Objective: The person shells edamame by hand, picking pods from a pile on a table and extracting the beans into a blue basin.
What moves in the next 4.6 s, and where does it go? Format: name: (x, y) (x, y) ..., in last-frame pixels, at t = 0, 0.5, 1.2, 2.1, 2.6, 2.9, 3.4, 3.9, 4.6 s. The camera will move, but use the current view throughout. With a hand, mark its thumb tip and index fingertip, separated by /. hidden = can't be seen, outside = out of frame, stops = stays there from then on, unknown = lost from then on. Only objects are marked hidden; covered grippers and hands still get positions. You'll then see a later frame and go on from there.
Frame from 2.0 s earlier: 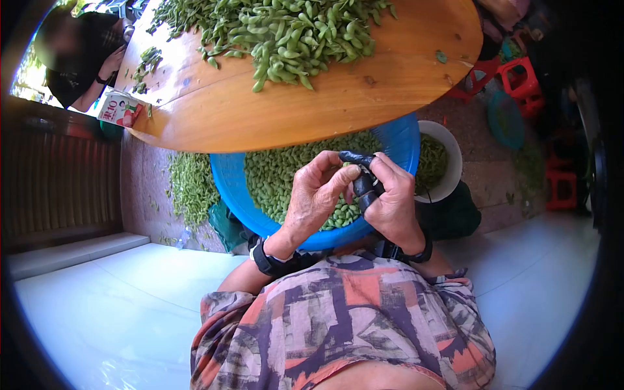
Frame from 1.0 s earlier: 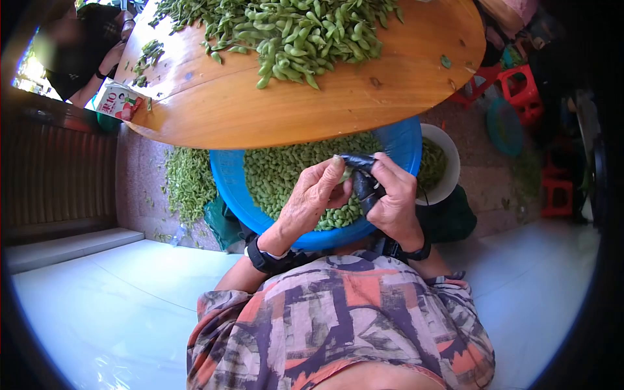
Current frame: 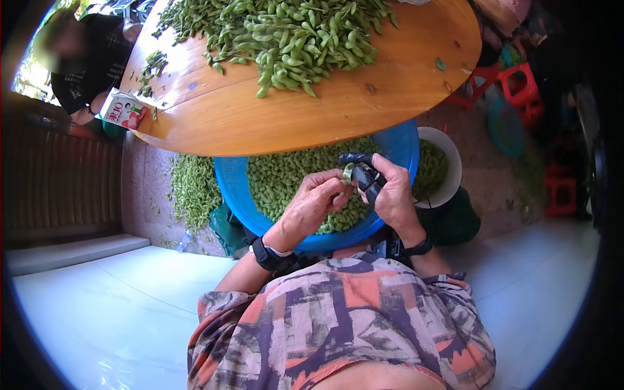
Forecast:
green edamame pod: (348, 173) (420, 152) hidden hidden hidden hidden hidden hidden hidden
green edamame pod: hidden hidden (304, 120) (344, 176) (332, 166) (359, 173) hidden hidden hidden
green edamame pod: hidden hidden (282, 109) (282, 109) (282, 109) (282, 109) (284, 109) (310, 143) (352, 179)
left hand: (346, 185)/(354, 190) (333, 206)/(343, 202) (297, 135)/(299, 130) (340, 179)/(339, 163) (318, 179)/(319, 170) (339, 180)/(338, 154) (283, 115)/(281, 105) (306, 147)/(309, 148) (345, 178)/(349, 186)
right hand: (363, 178)/(349, 161) (463, 181)/(431, 150) (389, 168)/(374, 154) (366, 187)/(358, 175) (365, 173)/(358, 153) (377, 167)/(363, 148) (447, 160)/(443, 143) (382, 165)/(371, 144) (373, 178)/(354, 174)

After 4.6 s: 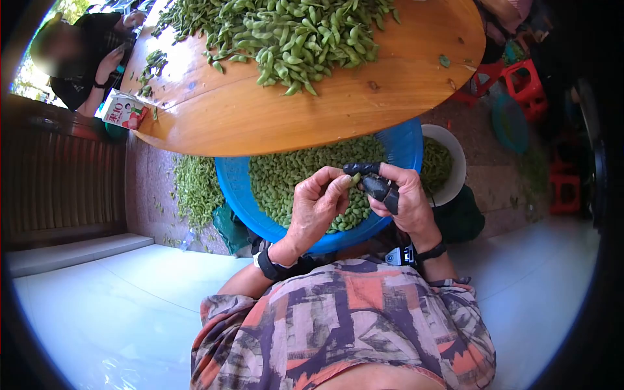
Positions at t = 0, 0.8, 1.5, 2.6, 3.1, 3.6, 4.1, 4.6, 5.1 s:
green edamame pod: (354, 179) (351, 175) (349, 171) (345, 177) (350, 170) (349, 178) (358, 168) (351, 173) (365, 169)
left hand: (347, 178)/(351, 186) (354, 183)/(340, 172) (346, 173)/(347, 184) (337, 178)/(346, 178) (342, 170)/(351, 171) (351, 179)/(347, 189) (357, 180)/(357, 191) (349, 175)/(352, 188) (344, 181)/(341, 190)
right hand: (376, 178)/(356, 174) (363, 183)/(353, 169) (366, 186)/(361, 179) (365, 187)/(357, 172) (364, 180)/(362, 164) (360, 181)/(356, 169) (371, 169)/(357, 161) (369, 181)/(362, 164) (377, 174)/(367, 165)

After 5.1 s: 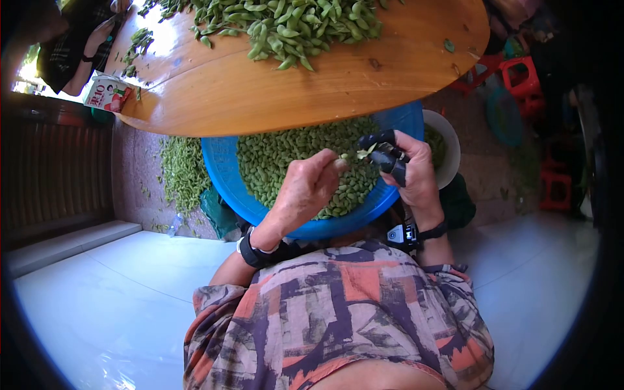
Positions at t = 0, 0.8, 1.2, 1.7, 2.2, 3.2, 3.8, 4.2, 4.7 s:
green edamame pod: hidden hidden hidden hidden hidden (312, 84) (360, 153) (358, 158) (345, 163)
left hand: (341, 165)/(337, 174) (426, 183)/(425, 190) (285, 118)/(286, 107) (295, 124)/(299, 118) (354, 168)/(357, 161) (300, 94)/(303, 87) (353, 160)/(348, 159) (361, 167)/(358, 162) (341, 156)/(348, 168)
right hand: (376, 158)/(366, 149) (487, 154)/(491, 139) (473, 150)/(476, 135) (458, 151)/(457, 138) (385, 156)/(381, 133) (462, 138)/(458, 121) (384, 158)/(367, 150) (380, 160)/(360, 155) (364, 170)/(358, 165)

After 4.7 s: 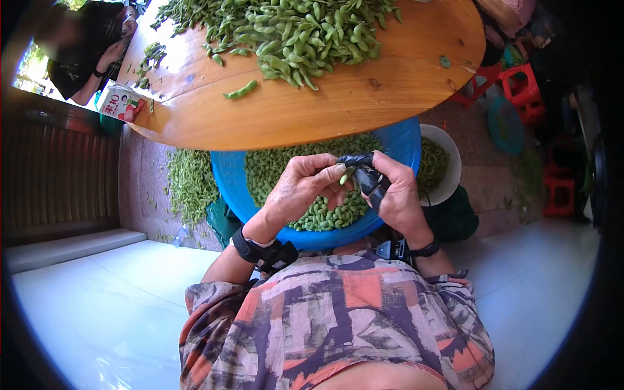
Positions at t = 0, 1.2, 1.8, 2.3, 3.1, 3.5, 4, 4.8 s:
long green edamame pod: (241, 91) (241, 91) (355, 159) (360, 166) (360, 169) (356, 169) (349, 165) (364, 162)
left hand: (343, 168)/(350, 179) (248, 110)/(251, 102) (350, 177)/(350, 166) (351, 179)/(349, 173) (359, 175)/(356, 183) (349, 159)/(360, 172) (343, 165)/(349, 166) (354, 168)/(367, 168)
right hand: (365, 181)/(359, 176) (474, 164)/(476, 137) (373, 172)/(365, 154) (377, 179)/(371, 170) (375, 177)/(366, 170) (376, 186)/(372, 171) (370, 183)/(365, 166) (389, 163)/(372, 149)

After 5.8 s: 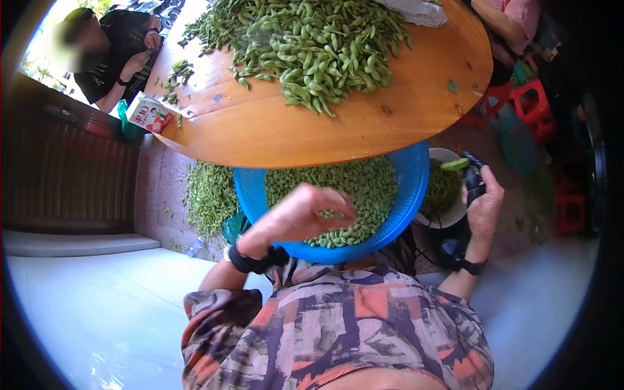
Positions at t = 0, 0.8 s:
left hand: (346, 226)/(351, 218) (297, 118)/(295, 115)
right hand: (472, 175)/(469, 159) (413, 179)/(408, 164)

